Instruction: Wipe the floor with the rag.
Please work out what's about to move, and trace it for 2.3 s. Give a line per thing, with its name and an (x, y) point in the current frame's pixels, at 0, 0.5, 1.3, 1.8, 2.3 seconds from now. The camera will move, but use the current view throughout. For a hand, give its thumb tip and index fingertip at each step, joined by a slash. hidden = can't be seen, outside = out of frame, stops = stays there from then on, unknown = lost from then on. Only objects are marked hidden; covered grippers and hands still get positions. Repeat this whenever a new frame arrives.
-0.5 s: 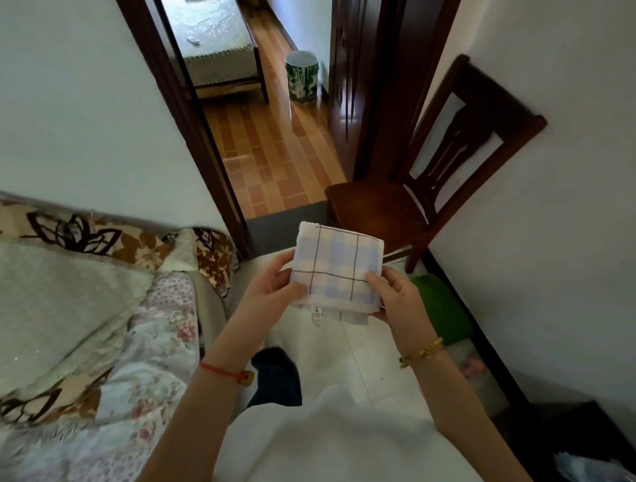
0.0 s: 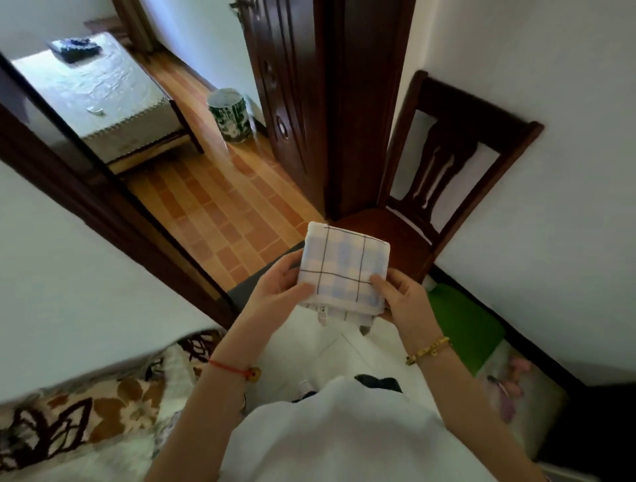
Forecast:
folded blue and white plaid rag: (344, 271) (347, 201) (382, 193) (378, 229) (373, 246)
left hand: (314, 287)/(314, 254) (320, 203)/(326, 186) (366, 189)/(371, 182) (366, 226)/(370, 220) (360, 242)/(365, 235)
right hand: (371, 278)/(365, 274) (366, 212)/(364, 211) (393, 203)/(393, 204) (388, 238)/(388, 241) (381, 253)/(384, 257)

